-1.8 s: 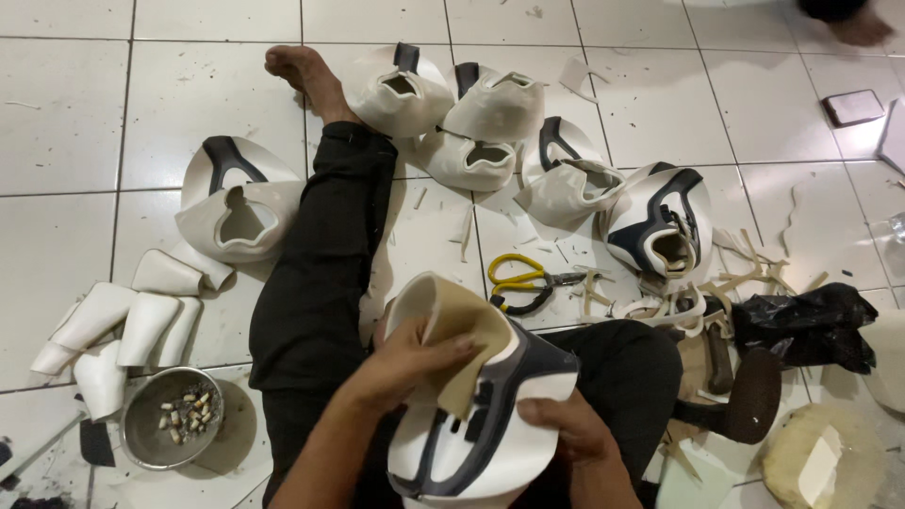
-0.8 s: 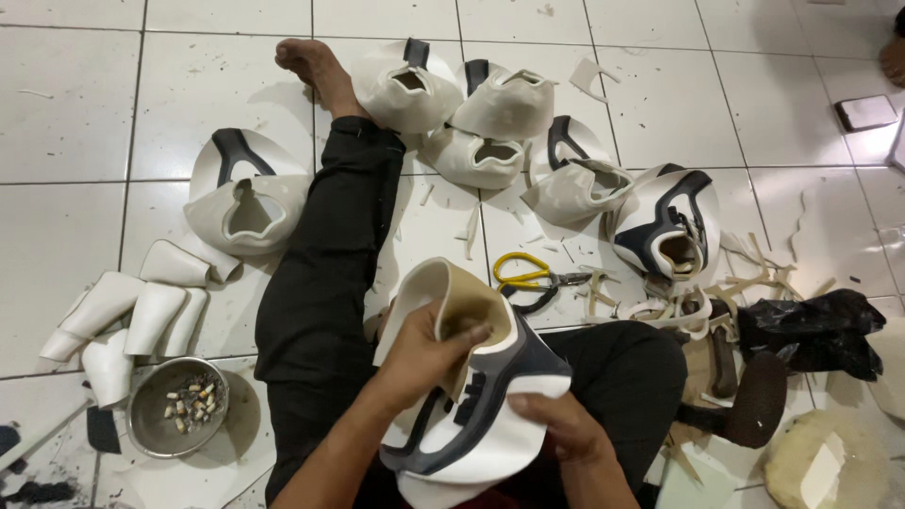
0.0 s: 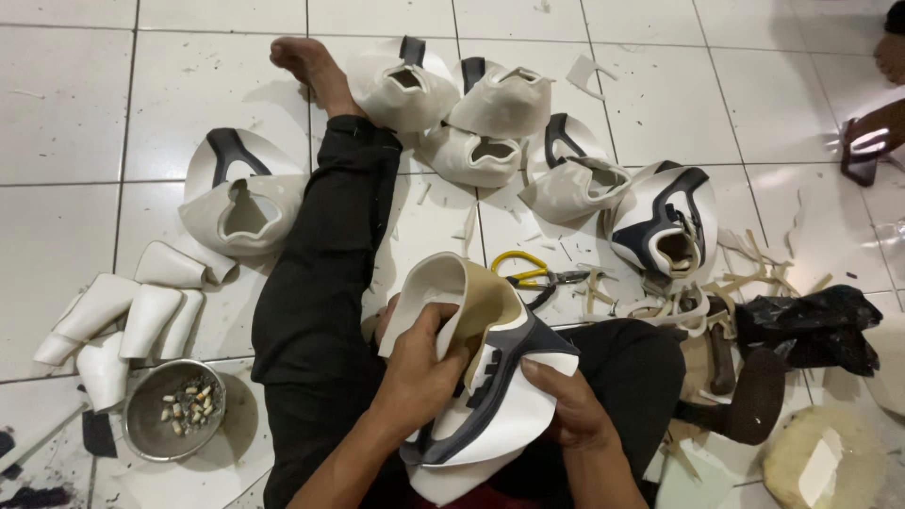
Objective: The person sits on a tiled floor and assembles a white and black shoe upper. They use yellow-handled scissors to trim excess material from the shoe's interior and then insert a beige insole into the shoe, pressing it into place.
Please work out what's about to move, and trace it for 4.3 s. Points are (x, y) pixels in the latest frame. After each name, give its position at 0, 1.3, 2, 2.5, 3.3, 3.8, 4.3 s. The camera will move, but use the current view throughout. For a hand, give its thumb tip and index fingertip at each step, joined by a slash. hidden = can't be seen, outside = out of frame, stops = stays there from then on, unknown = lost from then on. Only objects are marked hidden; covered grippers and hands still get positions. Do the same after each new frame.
white and black shoe upper with beige lining: (481, 373) (491, 335) (499, 310) (494, 338) (500, 302) (515, 309) (521, 326)
left hand: (473, 343)/(466, 316) (490, 377)/(477, 345) (467, 371)/(439, 312) (454, 407)/(424, 335) (460, 359)/(477, 343) (470, 340)/(464, 334) (463, 328)/(457, 312)
right hand: (525, 375)/(511, 342) (536, 370)/(529, 349) (509, 389)/(506, 352) (592, 370)/(530, 338) (510, 393)/(502, 348) (508, 366)/(510, 338) (517, 390)/(516, 341)

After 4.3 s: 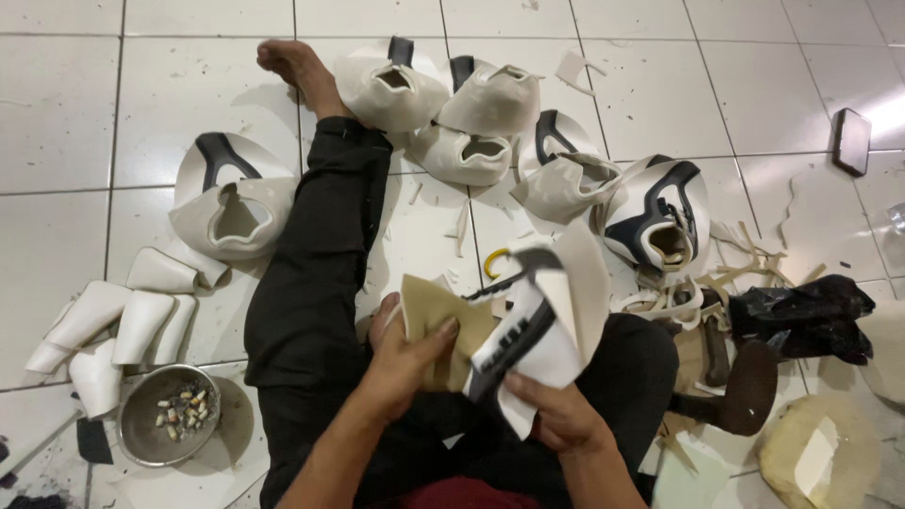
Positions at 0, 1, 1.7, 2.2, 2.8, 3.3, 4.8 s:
white and black shoe upper with beige lining: (512, 328) (500, 348) (498, 349) (501, 335) (494, 335) (472, 329) (502, 343)
left hand: (453, 331)/(448, 316) (469, 337)/(472, 326) (474, 343)/(471, 320) (470, 347)/(465, 341) (463, 354)/(460, 344) (438, 336)/(435, 329) (468, 360)/(463, 347)
right hand: (509, 392)/(508, 343) (513, 410)/(496, 356) (503, 415)/(490, 360) (504, 398)/(504, 345) (505, 396)/(504, 353) (520, 399)/(499, 360) (519, 379)/(515, 332)

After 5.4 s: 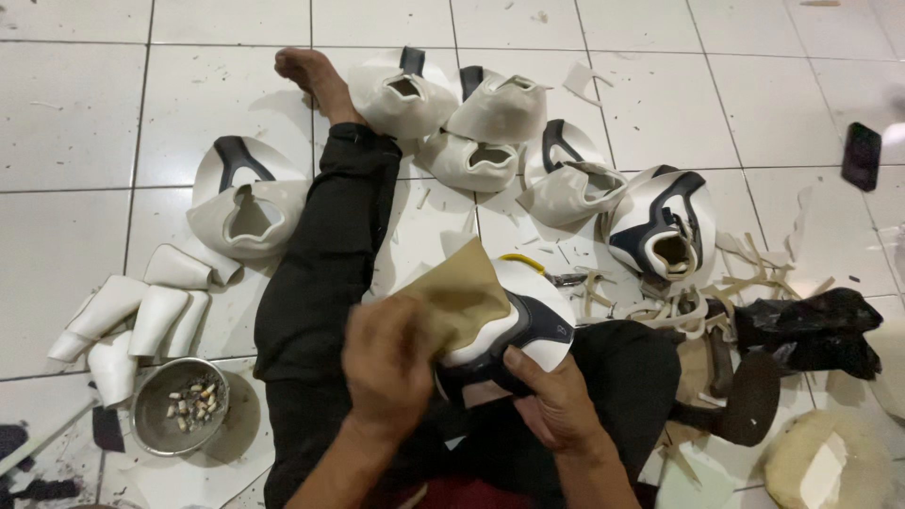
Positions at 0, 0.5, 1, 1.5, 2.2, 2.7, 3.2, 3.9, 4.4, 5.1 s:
white and black shoe upper with beige lining: (492, 322) (502, 322) (502, 326) (507, 330) (518, 322) (526, 323) (512, 328) (512, 327) (516, 326) (528, 312)
left hand: (419, 329)/(417, 316) (498, 378)/(478, 338) (496, 380)/(480, 354) (484, 382)/(480, 378) (477, 379)/(470, 375) (464, 371)/(454, 312) (478, 388)/(435, 357) (427, 338)/(417, 323) (490, 383)/(487, 360) (475, 378)/(479, 377)
right hand: (511, 363)/(515, 319) (507, 369)/(512, 331) (508, 373)/(513, 331) (553, 341)/(519, 316) (552, 357)/(542, 310) (527, 377)/(551, 311) (509, 383)/(526, 321) (521, 364)/(538, 315) (517, 369)/(535, 321) (544, 362)/(549, 313)

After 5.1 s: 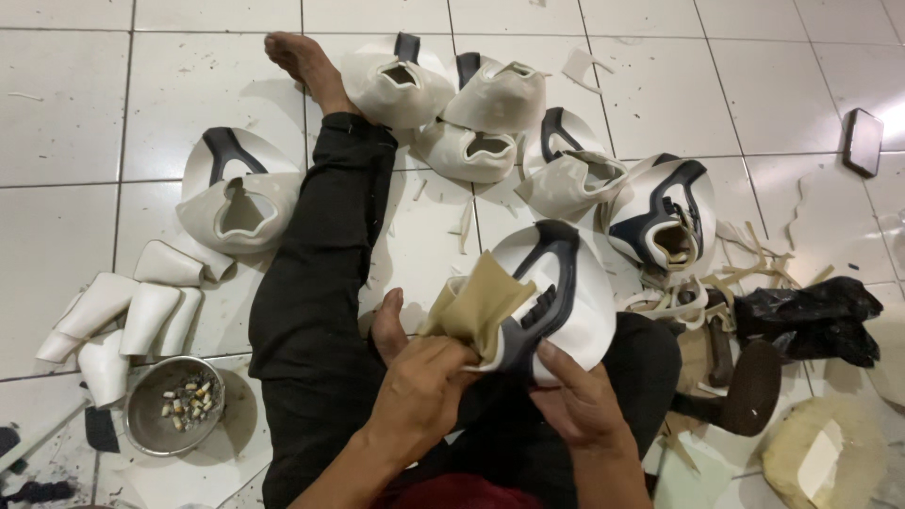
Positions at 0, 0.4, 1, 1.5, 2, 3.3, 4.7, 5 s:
white and black shoe upper with beige lining: (526, 305) (543, 321) (542, 308) (542, 314) (546, 315) (544, 312) (549, 302) (553, 306)
left hand: (473, 374)/(477, 373) (483, 391)/(471, 393) (507, 371)/(498, 340) (513, 379)/(502, 361) (512, 378)/(491, 378) (503, 366)/(495, 335) (491, 356)/(504, 332) (509, 360)/(510, 328)
right hand: (542, 356)/(547, 306) (547, 362)/(561, 309) (546, 341)/(559, 301) (544, 354)/(557, 311) (554, 356)/(562, 307) (554, 348)/(569, 312) (554, 359)/(572, 323) (551, 363)/(568, 322)

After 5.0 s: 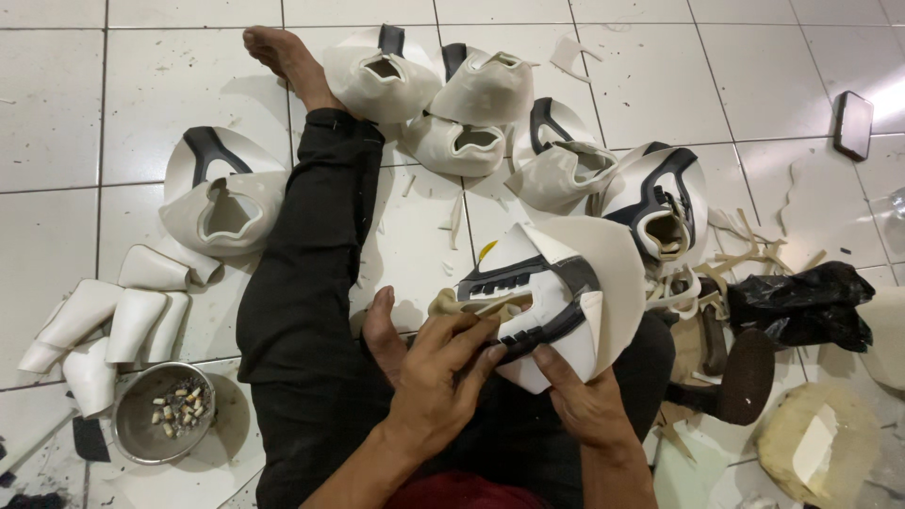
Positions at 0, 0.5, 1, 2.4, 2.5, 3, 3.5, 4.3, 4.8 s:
white and black shoe upper with beige lining: (543, 300) (536, 312) (527, 324) (516, 342) (517, 343) (508, 343) (491, 330) (510, 316) (503, 321)
left hand: (498, 357)/(498, 324) (495, 362)/(493, 345) (479, 364)/(476, 354) (470, 358)/(485, 338) (477, 362)/(488, 332) (480, 365)/(482, 342) (463, 356)/(461, 346) (468, 356)/(478, 364) (467, 344)/(478, 341)
right hand: (543, 357)/(559, 315) (545, 391)/(556, 338) (538, 380)/(563, 333) (514, 397)/(518, 348) (511, 397)/(513, 360) (497, 404)/(492, 370) (511, 416)/(495, 359) (538, 343)/(522, 333) (521, 354)/(509, 359)

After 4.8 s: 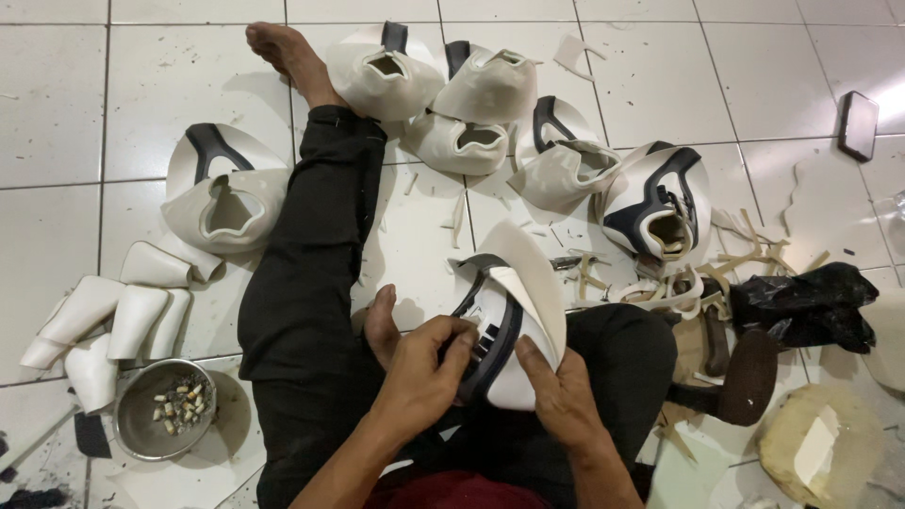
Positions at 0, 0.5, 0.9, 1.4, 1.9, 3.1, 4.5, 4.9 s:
white and black shoe upper with beige lining: (506, 320) (511, 315) (503, 327) (514, 325) (517, 309) (505, 315) (522, 302) (518, 307)
left hand: (471, 342)/(481, 339) (470, 362)/(473, 355) (442, 344)/(446, 354) (458, 336)/(458, 336) (437, 332)/(450, 336) (474, 358)/(469, 365) (488, 360)/(478, 343) (492, 358)/(493, 323)
right hand: (524, 353)/(512, 357) (514, 357)/(512, 344) (508, 417)/(499, 383) (508, 407)/(508, 363) (523, 356)/(523, 322) (526, 351)/(528, 326) (529, 351)/(545, 319) (525, 354)/(534, 328)

